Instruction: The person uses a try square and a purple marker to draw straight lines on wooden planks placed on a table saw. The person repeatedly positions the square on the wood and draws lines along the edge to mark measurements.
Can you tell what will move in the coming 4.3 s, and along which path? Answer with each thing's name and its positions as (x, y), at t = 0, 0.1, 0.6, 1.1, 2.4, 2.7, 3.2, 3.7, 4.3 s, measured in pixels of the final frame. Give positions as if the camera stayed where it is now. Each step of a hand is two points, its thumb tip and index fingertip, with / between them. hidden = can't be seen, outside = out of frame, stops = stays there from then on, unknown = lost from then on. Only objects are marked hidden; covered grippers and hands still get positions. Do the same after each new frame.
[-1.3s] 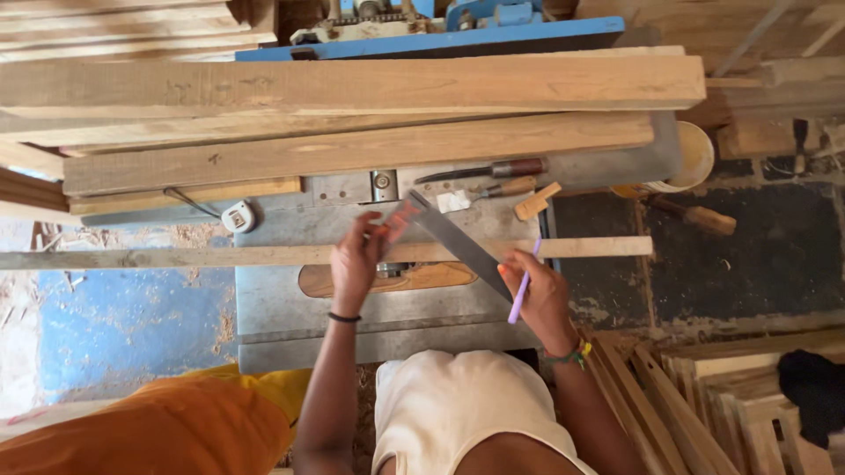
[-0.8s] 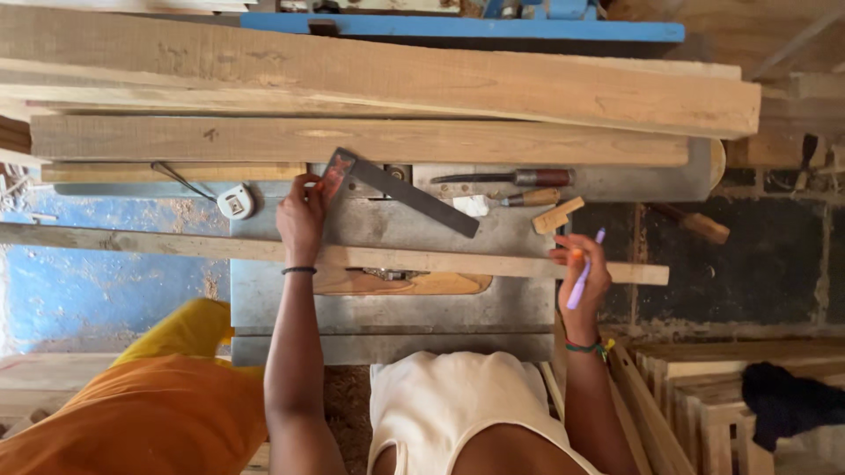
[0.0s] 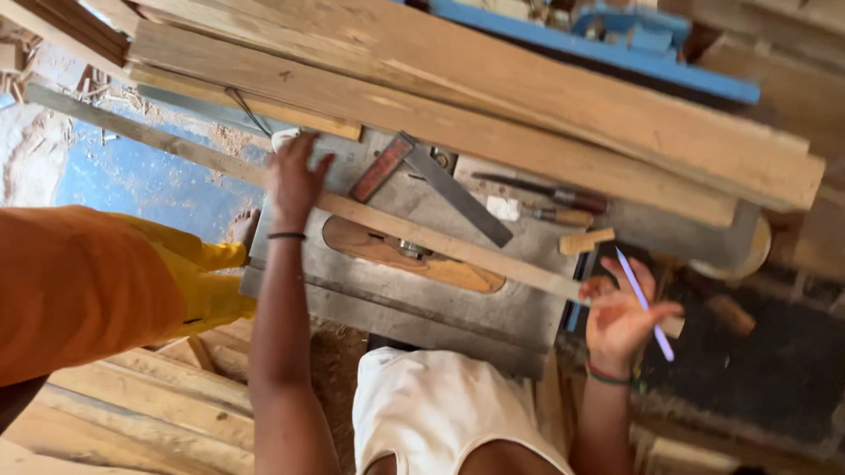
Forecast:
purple marker: (644, 305) (635, 303) (529, 315) (468, 283) (472, 256) (477, 255) (473, 248) (476, 249) (481, 249)
white tape measure: (285, 140) (305, 141) (301, 109) (307, 125) (303, 117) stops
left hand: (334, 158)/(320, 138) (320, 163)/(302, 132) (317, 134)/(313, 93) (323, 152)/(327, 99) (324, 137)/(314, 97) (322, 135)/(309, 96) (323, 134)/(310, 99) (322, 136)/(306, 95) (325, 135)/(308, 90)
right hand: (679, 313)/(630, 267) (668, 308)/(618, 267) (518, 283)/(520, 281) (490, 274)/(466, 238) (453, 234)/(502, 244) (458, 229)/(502, 245) (453, 230)/(518, 251) stops

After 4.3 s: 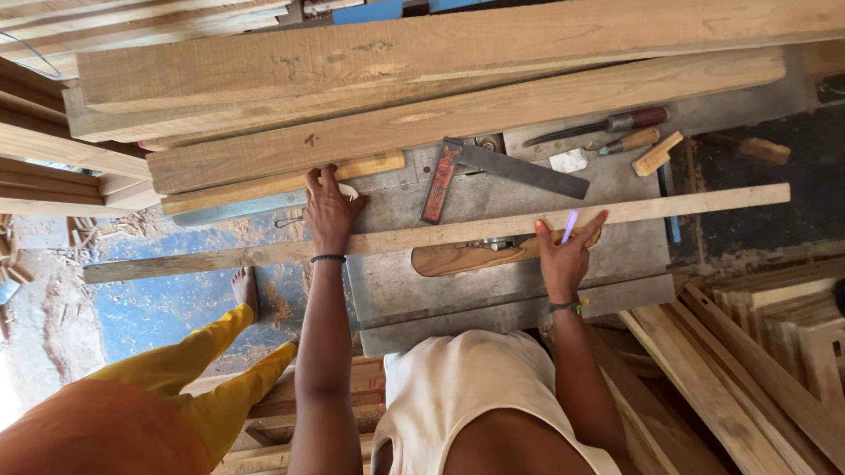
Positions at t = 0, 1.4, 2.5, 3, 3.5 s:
purple marker: (569, 227) (662, 261) (829, 234) (812, 235) (747, 201)
white tape measure: (343, 195) (654, 291) (687, 282) (673, 270) (626, 222)
left hand: (368, 200)/(333, 167) (692, 315)/(676, 243) (723, 283)/(701, 270) (682, 283)/(672, 273) (635, 219)/(621, 221)
right hand: (539, 224)/(610, 214) (640, 280)/(634, 279) (775, 251)/(772, 252) (767, 235)/(756, 235) (714, 201)/(710, 197)

